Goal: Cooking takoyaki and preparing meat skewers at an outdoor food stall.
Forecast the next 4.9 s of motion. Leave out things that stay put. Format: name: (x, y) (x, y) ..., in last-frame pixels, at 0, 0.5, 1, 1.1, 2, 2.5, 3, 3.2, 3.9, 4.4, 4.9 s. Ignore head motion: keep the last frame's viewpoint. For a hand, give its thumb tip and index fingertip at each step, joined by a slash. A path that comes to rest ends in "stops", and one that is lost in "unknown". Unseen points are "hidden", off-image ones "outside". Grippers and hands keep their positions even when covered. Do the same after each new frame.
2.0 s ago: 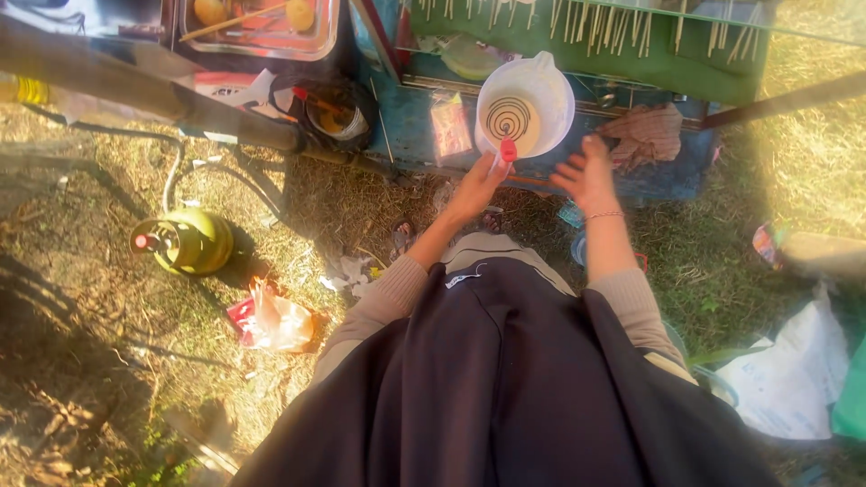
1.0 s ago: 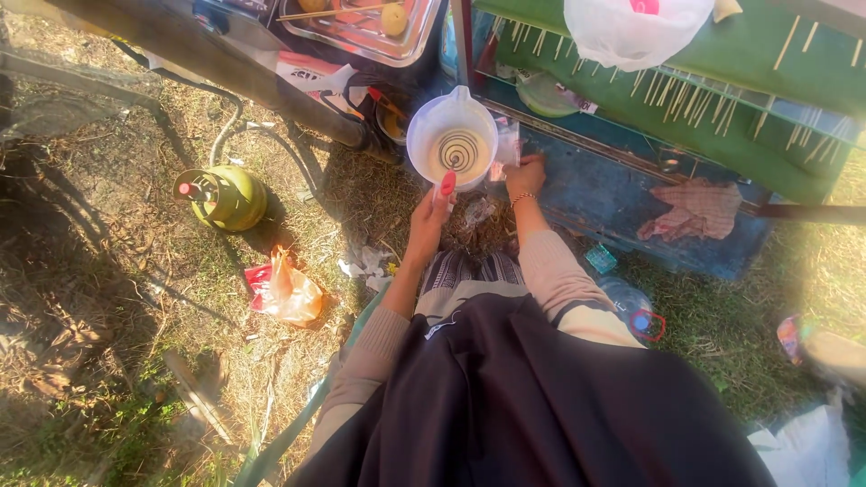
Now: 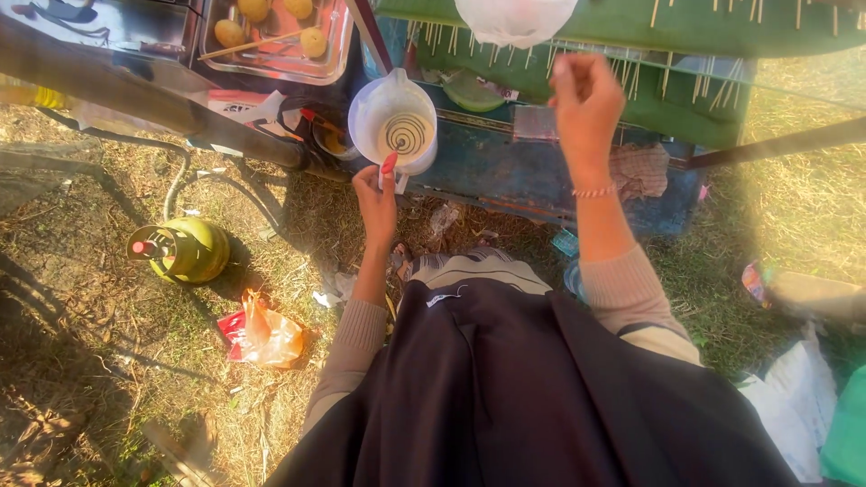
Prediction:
white plastic batter jug with whisk: (392, 124) (428, 122) stops
orange sausage: hidden hidden hidden (643, 73) (494, 187) (504, 181) (527, 179) (513, 153) (519, 159) (454, 103) (441, 96)
bamboo skewer: hidden hidden hidden hidden hidden hidden (581, 172) (535, 178) (574, 114) (497, 171) (489, 179)
left hand: (387, 170)/(376, 164) (435, 183)/(423, 170) (555, 148)/(566, 141) (552, 130)/(575, 126) (484, 157)/(497, 160) (500, 151)/(513, 154) (552, 172)/(544, 172) (541, 157)/(529, 151) (528, 174)/(515, 120) (428, 72)/(456, 48) (402, 72)/(441, 72)

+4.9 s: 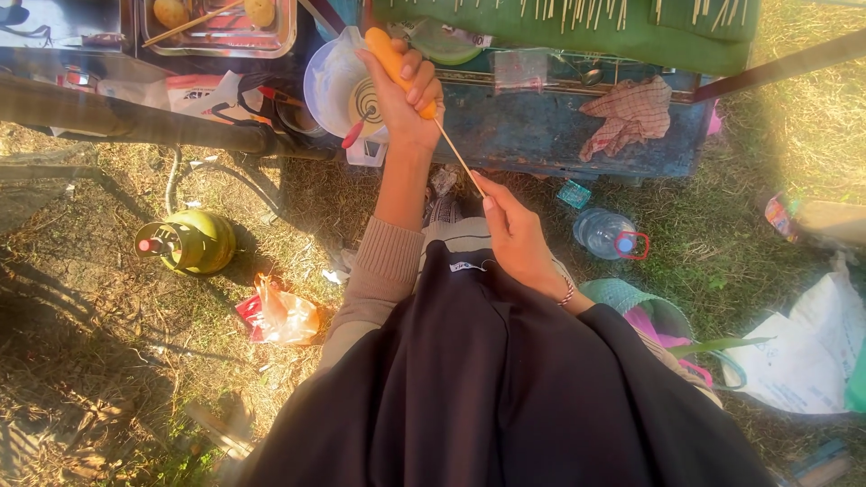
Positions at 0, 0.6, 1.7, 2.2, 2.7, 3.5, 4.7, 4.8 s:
orange sausage: (401, 72) (427, 84) hidden hidden hidden hidden hidden hidden
left hand: (356, 51)/(396, 45) (387, 64)/(433, 66) (466, 47)/(483, 25) (442, 64)/(457, 47) (473, 61)/(492, 47) (445, 91)/(469, 98) (449, 97)/(470, 105) (454, 99)/(473, 109)
right hand: (486, 201)/(477, 175) (480, 184)/(473, 156) unknown

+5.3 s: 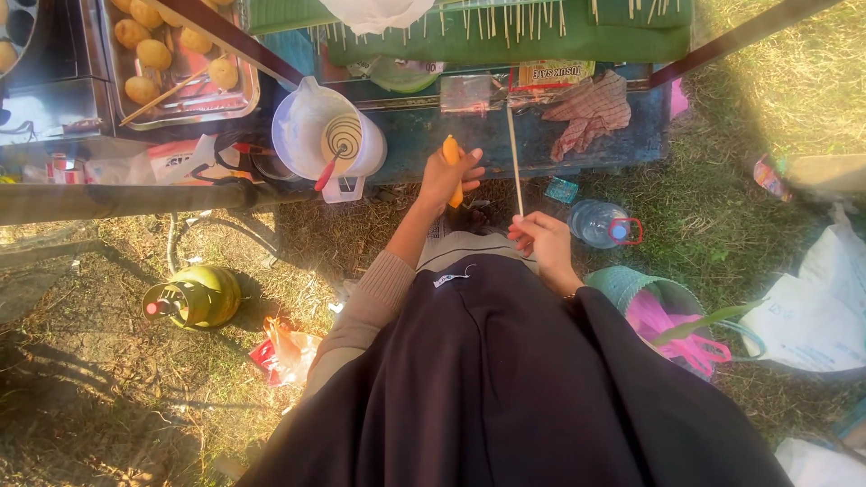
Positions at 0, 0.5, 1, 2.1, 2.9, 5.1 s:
orange sausage: (453, 170) (422, 149) (386, 108) (367, 104) (379, 101) hidden
bamboo skewer: (514, 160) (448, 130) (445, 162) (427, 175) (427, 168) hidden
left hand: (475, 151)/(464, 155) (450, 135)/(432, 133) (355, 92)/(376, 64) (321, 87)/(356, 77) (338, 87)/(385, 86) (415, 86)/(442, 81)
right hand: (519, 216)/(514, 227) (468, 183)/(455, 178) (480, 203)/(469, 180) (462, 215)/(452, 192) (446, 194)/(437, 170) unknown

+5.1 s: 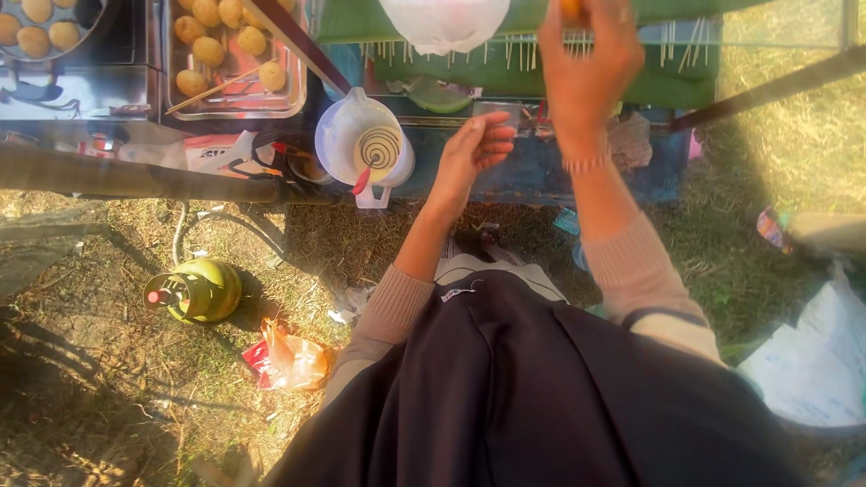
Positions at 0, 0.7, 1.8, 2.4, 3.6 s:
orange sausage: hidden (478, 178) (476, 160) (489, 147) (429, 125)
left hand: (481, 123)/(506, 120) (460, 154)/(487, 153) (473, 142)/(480, 133) (489, 148)/(483, 124) (389, 105)/(424, 84)

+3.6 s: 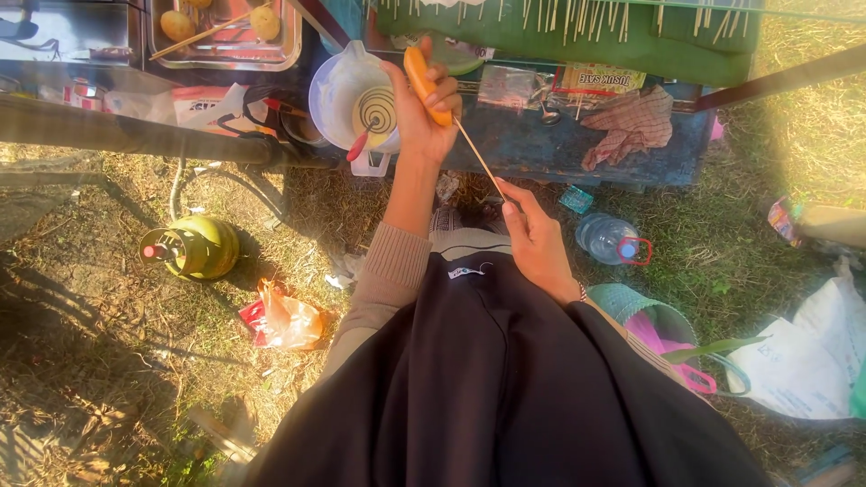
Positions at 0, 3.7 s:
left hand: (385, 60)/(424, 38) (457, 73)/(476, 59)
right hand: (506, 205)/(500, 181) outside

